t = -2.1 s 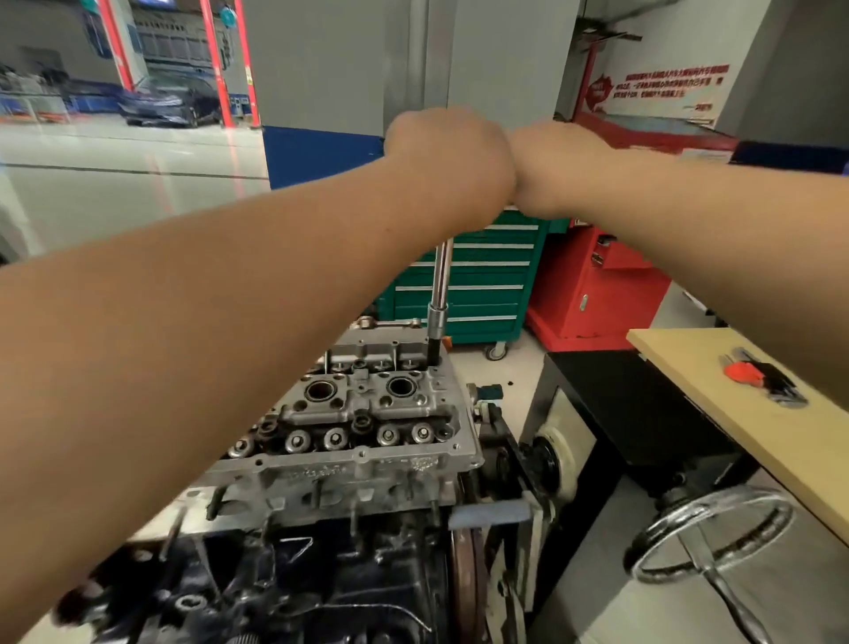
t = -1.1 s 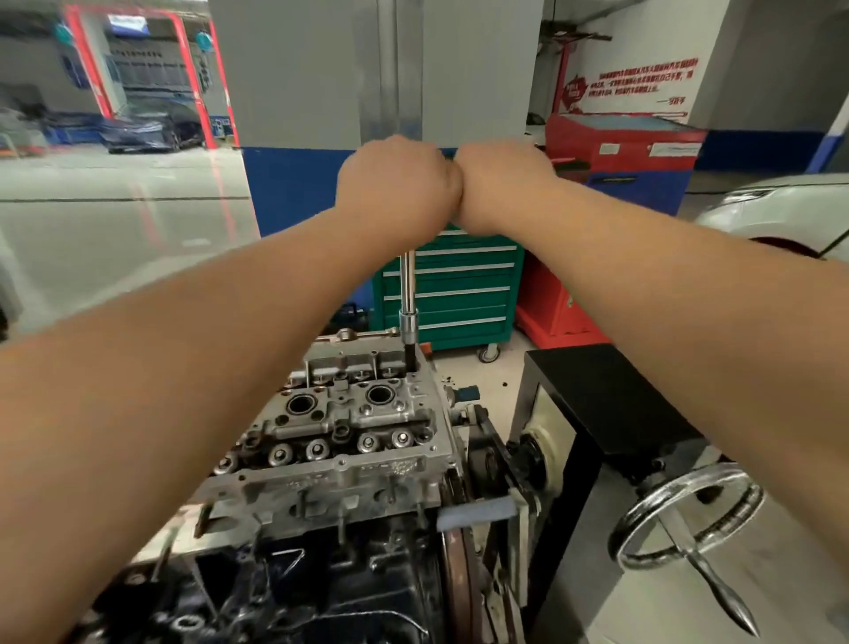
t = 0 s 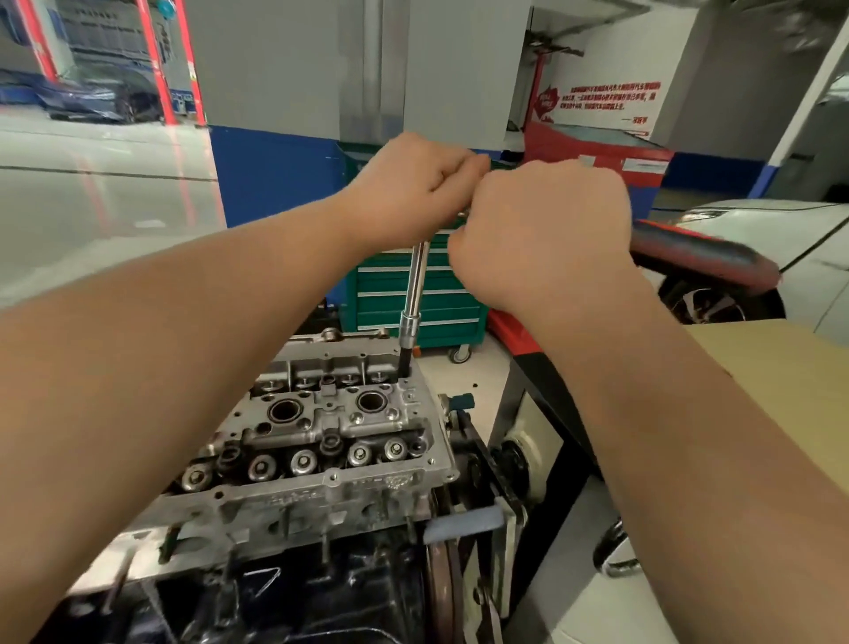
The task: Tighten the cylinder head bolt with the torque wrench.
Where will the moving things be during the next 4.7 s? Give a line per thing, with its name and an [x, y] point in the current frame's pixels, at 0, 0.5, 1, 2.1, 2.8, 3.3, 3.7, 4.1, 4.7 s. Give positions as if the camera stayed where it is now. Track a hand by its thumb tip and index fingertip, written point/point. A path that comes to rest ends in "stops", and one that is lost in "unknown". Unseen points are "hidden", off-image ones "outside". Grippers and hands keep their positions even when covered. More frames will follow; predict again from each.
ratchet wrench with red and black handle: [643, 240] [639, 252] [615, 238] hidden [639, 252] [620, 229] [628, 223] [623, 209] [637, 219]
left hand: [477, 156]/[445, 209] [481, 154]/[444, 212] [462, 151]/[431, 209] [451, 167]/[444, 193] [462, 159]/[437, 204] [443, 157]/[424, 200] [438, 159]/[421, 203] [434, 161]/[421, 205] [451, 158]/[428, 205]
right hand: [484, 217]/[512, 223] [485, 221]/[507, 223] [467, 212]/[497, 216] [466, 205]/[465, 204] [496, 230]/[514, 232] [481, 213]/[493, 216] [481, 222]/[492, 217] [471, 207]/[490, 210] [500, 214]/[510, 215]

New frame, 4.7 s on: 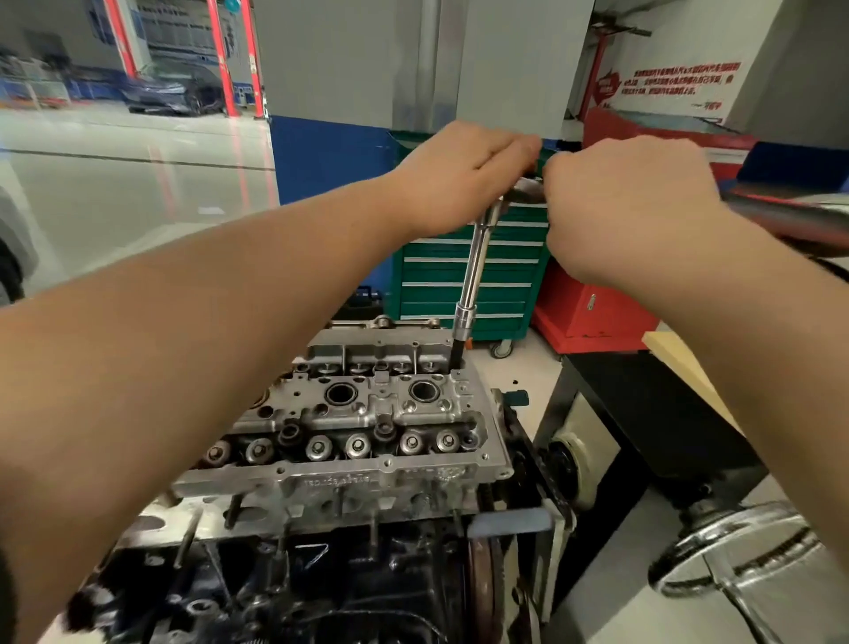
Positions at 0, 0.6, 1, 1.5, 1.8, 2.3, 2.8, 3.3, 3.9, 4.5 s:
ratchet wrench with red and black handle: [738, 208] hidden hidden hidden hidden [726, 209] [727, 206] [725, 209] [796, 239] [499, 187]
chrome extension bar with black bit socket: [472, 281] [472, 285] [471, 284] [465, 286] [474, 283] [465, 283] [470, 281] [469, 282] [475, 285] [492, 233]
left hand: [524, 141]/[496, 191] [565, 147]/[508, 174] [577, 151]/[537, 178] [547, 152]/[509, 193] [575, 146]/[526, 199] [549, 136]/[508, 195] [562, 139]/[520, 191] [549, 145]/[512, 192] [550, 153]/[513, 205] [521, 229]/[500, 258]
right hand: [571, 202]/[584, 203] [562, 188]/[569, 202] [581, 189]/[596, 199] [565, 183]/[571, 193] [588, 201]/[593, 201] [569, 188]/[575, 193] [578, 193]/[588, 202] [572, 190]/[578, 200] [590, 200]/[603, 207] [493, 177]/[515, 195]

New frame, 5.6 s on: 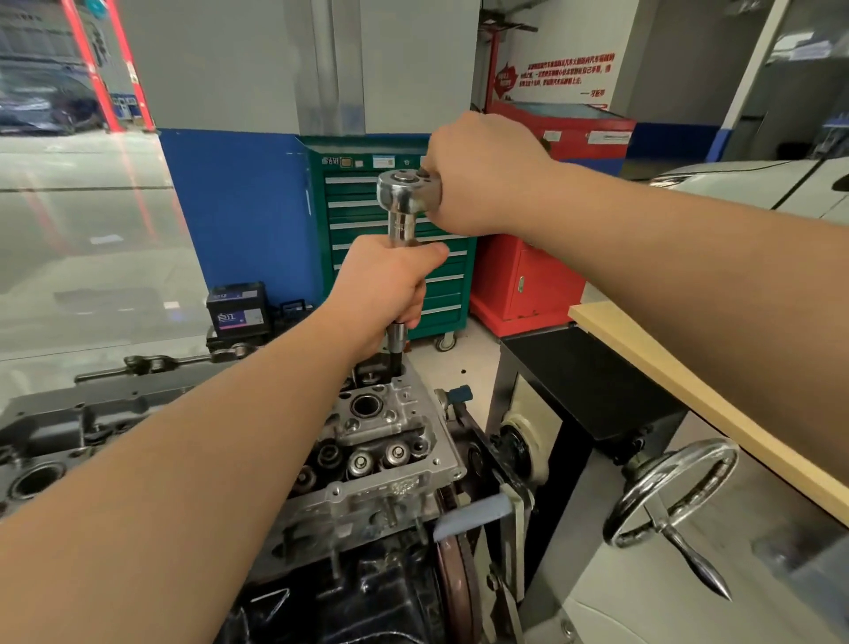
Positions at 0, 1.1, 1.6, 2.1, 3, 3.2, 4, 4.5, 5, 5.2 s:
ratchet wrench with red and black handle: [418, 191] [266, 138] [293, 159] [204, 167] [388, 170] [452, 88] [542, 350] [568, 374] [602, 406] [602, 406]
chrome extension bar with black bit socket: [399, 285] [289, 261] [304, 268] [282, 239] [307, 217] [299, 230] [308, 279] [301, 282] [313, 274] [302, 279]
left hand: [440, 252]/[409, 268] [340, 234]/[303, 284] [353, 256]/[313, 307] [310, 214]/[305, 250] [339, 208]/[327, 243] [328, 211]/[319, 238] [327, 254]/[334, 278] [314, 251]/[337, 238] [319, 271]/[306, 252] [293, 265]/[306, 253]
right hand: [435, 191]/[457, 196] [313, 135]/[343, 149] [327, 186]/[365, 186] [254, 155]/[248, 136] [281, 143]/[295, 185] [324, 1]/[313, 54] [539, 362]/[523, 325] [499, 333]/[487, 304] [280, 336]/[307, 313] [304, 324]/[293, 315]

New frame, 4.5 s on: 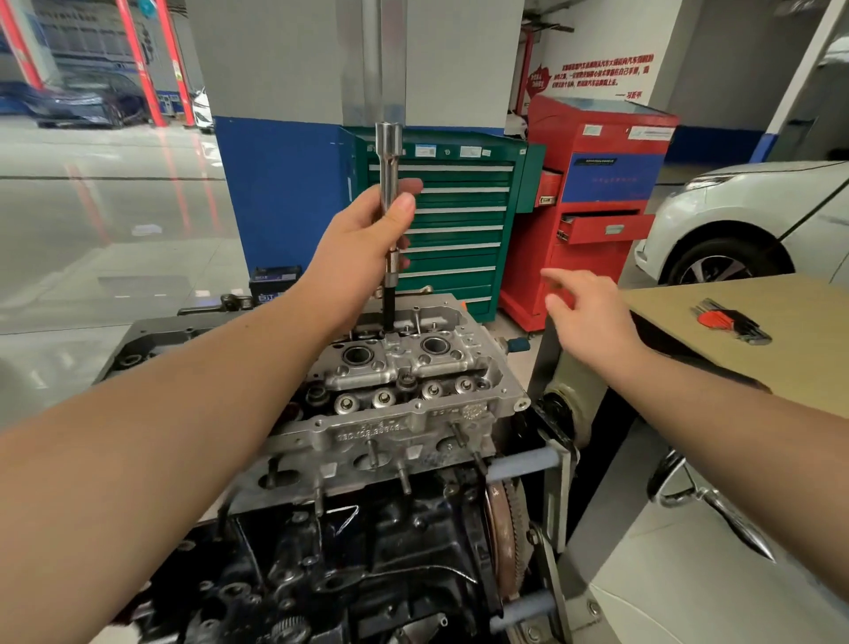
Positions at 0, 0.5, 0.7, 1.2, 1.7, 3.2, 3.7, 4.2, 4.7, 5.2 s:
ratchet wrench with red and black handle: [622, 337] [658, 359] stops
left hand: [404, 197]/[422, 188] [409, 214]/[395, 198] [385, 209]/[393, 202] [409, 239]/[393, 218] [406, 236]/[397, 211] [411, 235]/[401, 208] [400, 237]/[388, 193] [397, 235]/[399, 204] [385, 223]/[400, 223] [401, 230]/[398, 210]
right hand: [554, 293]/[542, 267] [365, 276]/[389, 257] [385, 268]/[375, 259] [368, 275]/[373, 264] [367, 273]/[383, 262] [364, 289]/[395, 281] [369, 277]/[387, 271] [380, 278]/[376, 266] [386, 288]/[380, 272] [369, 287]/[385, 279]

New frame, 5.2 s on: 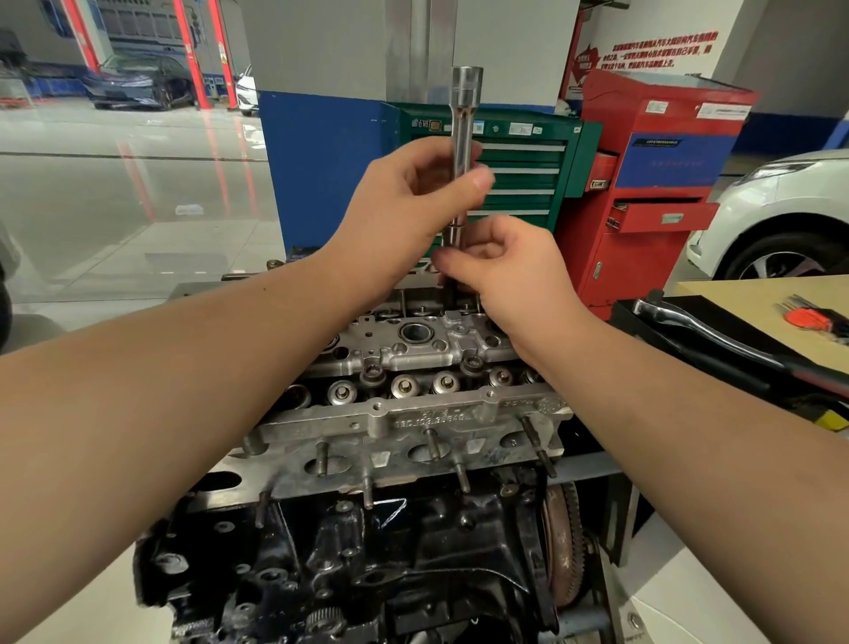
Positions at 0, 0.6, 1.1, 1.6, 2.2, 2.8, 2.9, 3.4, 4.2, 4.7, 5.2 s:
left hand: [476, 187]/[471, 164] [470, 197]/[469, 166] [456, 190]/[463, 167] [475, 187]/[465, 161] [467, 193]/[458, 147] [478, 186]/[469, 157] [472, 192]/[469, 163] [453, 198]/[464, 153] [456, 184]/[457, 144] [472, 179]/[469, 173] [483, 190]/[471, 163]
right hand: [432, 254]/[449, 247] [430, 242]/[440, 240] [446, 253]/[438, 243] [431, 264]/[446, 250] [433, 246]/[435, 240] [426, 260]/[454, 248] [421, 252]/[451, 242] [443, 251]/[437, 241] [442, 254]/[436, 246] [433, 260]/[435, 246] [422, 262]/[466, 255]

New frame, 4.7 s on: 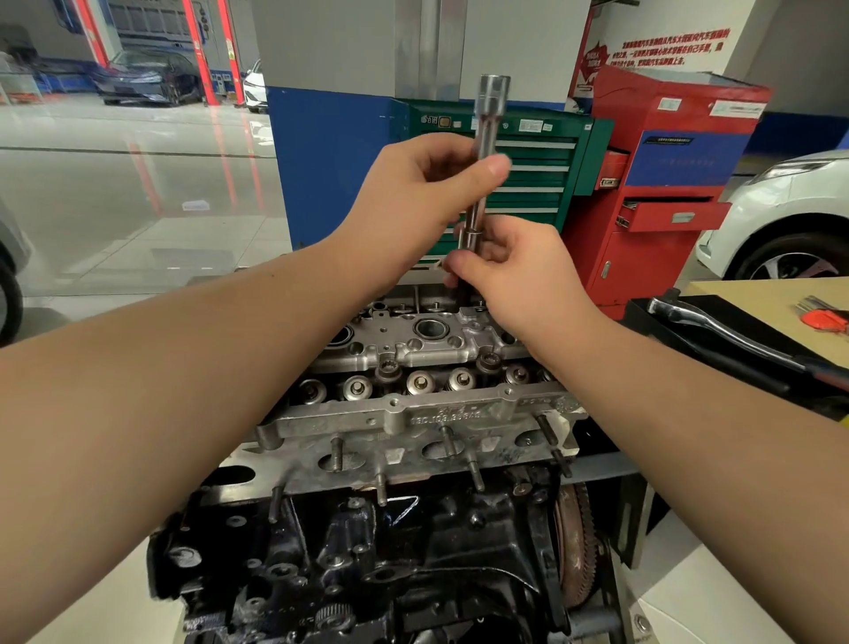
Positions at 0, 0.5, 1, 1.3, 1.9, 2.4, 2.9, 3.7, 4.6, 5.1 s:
chrome extension bar with black bit socket: [478, 190] [482, 193] [478, 192] [476, 195] [480, 163] [472, 193] [458, 146] [385, 157] [373, 170] [379, 171]
left hand: [492, 172]/[488, 167] [502, 184]/[490, 157] [480, 184]/[485, 162] [479, 181]/[487, 159] [513, 186]/[497, 203] [425, 216]/[434, 203] [359, 256]/[352, 264] [404, 139]/[411, 124] [411, 166]/[399, 124] [408, 181]/[383, 122]
right hand: [449, 255]/[451, 241] [437, 257]/[482, 250] [454, 256]/[460, 255] [493, 183]/[486, 199] [489, 94]/[469, 96] [460, 178]/[453, 183] [435, 166]/[425, 172] [364, 208]/[364, 190] [343, 250]/[380, 245] [353, 243]/[371, 228]

